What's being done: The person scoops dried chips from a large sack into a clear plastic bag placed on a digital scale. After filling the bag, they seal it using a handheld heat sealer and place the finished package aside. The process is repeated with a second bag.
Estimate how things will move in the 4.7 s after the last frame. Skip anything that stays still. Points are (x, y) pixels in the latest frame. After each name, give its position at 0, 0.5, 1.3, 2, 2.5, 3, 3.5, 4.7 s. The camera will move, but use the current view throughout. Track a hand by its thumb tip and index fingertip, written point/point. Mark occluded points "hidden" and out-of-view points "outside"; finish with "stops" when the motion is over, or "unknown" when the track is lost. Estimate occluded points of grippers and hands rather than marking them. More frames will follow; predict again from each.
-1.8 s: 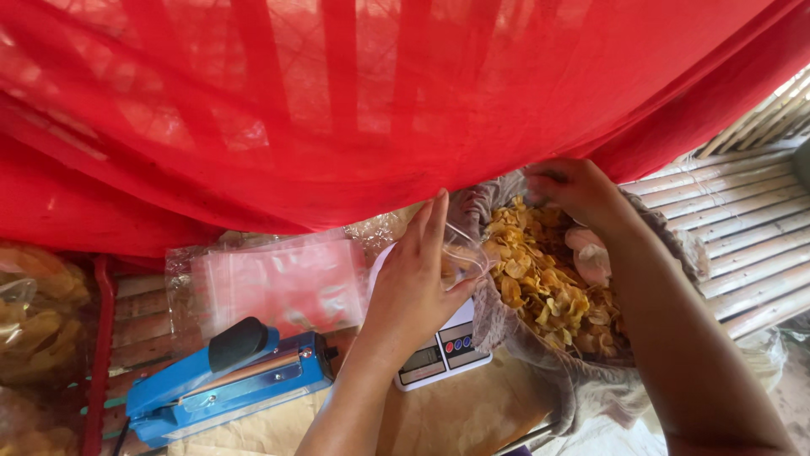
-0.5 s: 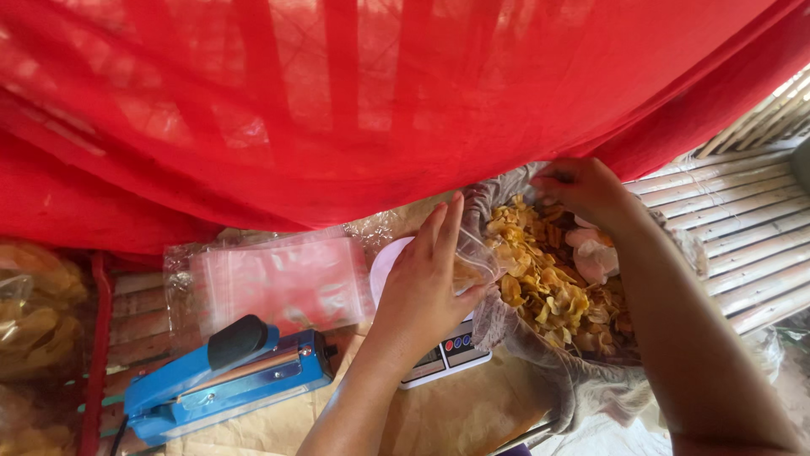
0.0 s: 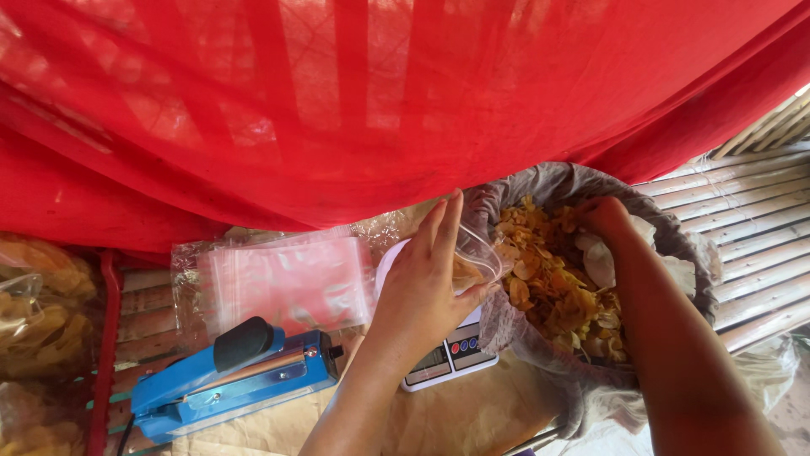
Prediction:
clear plastic zip bag with chips: (471, 265) (472, 268) (472, 266) (470, 270) (472, 266) (469, 265) (465, 258) (507, 279)
left hand: (493, 292)/(452, 191) (494, 293)/(454, 191) (493, 292)/(452, 192) (492, 295)/(451, 194) (493, 293)/(453, 195) (493, 287)/(448, 189) (486, 287)/(445, 189) (517, 310)/(492, 212)
right hand: (567, 216)/(570, 218) (566, 210)/(568, 214) (525, 189)/(520, 183) (538, 211)/(540, 206) (543, 263)/(535, 228) (540, 294)/(530, 240) (595, 231)/(583, 214) (558, 218)/(546, 210)

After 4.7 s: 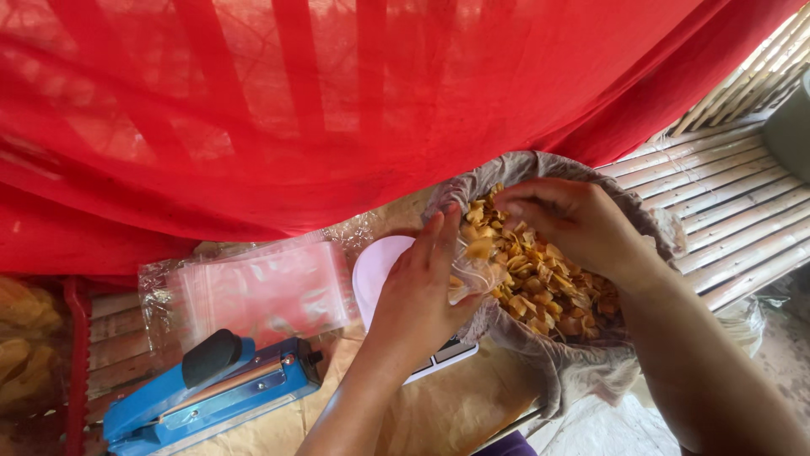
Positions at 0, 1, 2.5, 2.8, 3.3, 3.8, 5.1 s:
clear plastic zip bag with chips: (470, 269) (464, 267) (388, 245) (390, 243) (382, 242) (395, 249) (408, 250)
left hand: (483, 298)/(449, 205) (481, 296)/(444, 204) (417, 257)/(310, 175) (415, 258)/(310, 174) (418, 260)/(305, 174) (428, 263)/(322, 176) (446, 269)/(353, 173)
right hand: (516, 205)/(505, 198) (533, 231)/(528, 228) (535, 261)/(528, 239) (562, 227)/(554, 207) (524, 285)/(520, 268) (515, 292)/(512, 268) (562, 331)/(584, 279)

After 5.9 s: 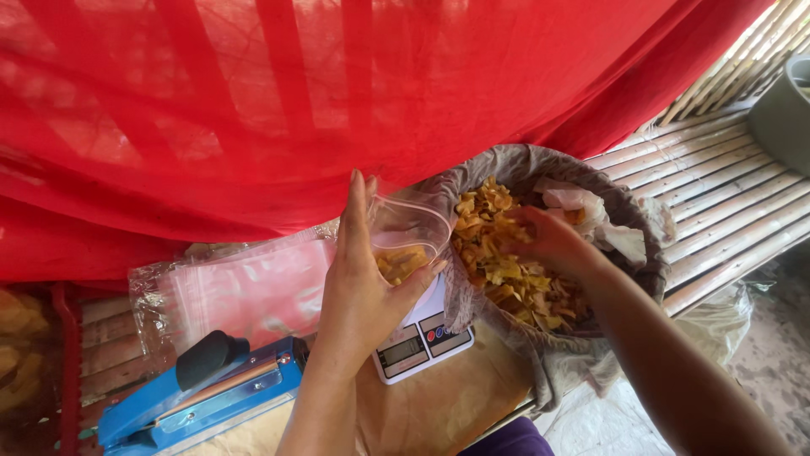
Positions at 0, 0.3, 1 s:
clear plastic zip bag with chips: (405, 247) (399, 244) (424, 256)
left hand: (436, 268)/(346, 173) (430, 266)/(337, 171) (454, 276)/(386, 182)
right hand: (503, 250)/(506, 218) (529, 221)/(521, 211) (502, 217)/(504, 213)

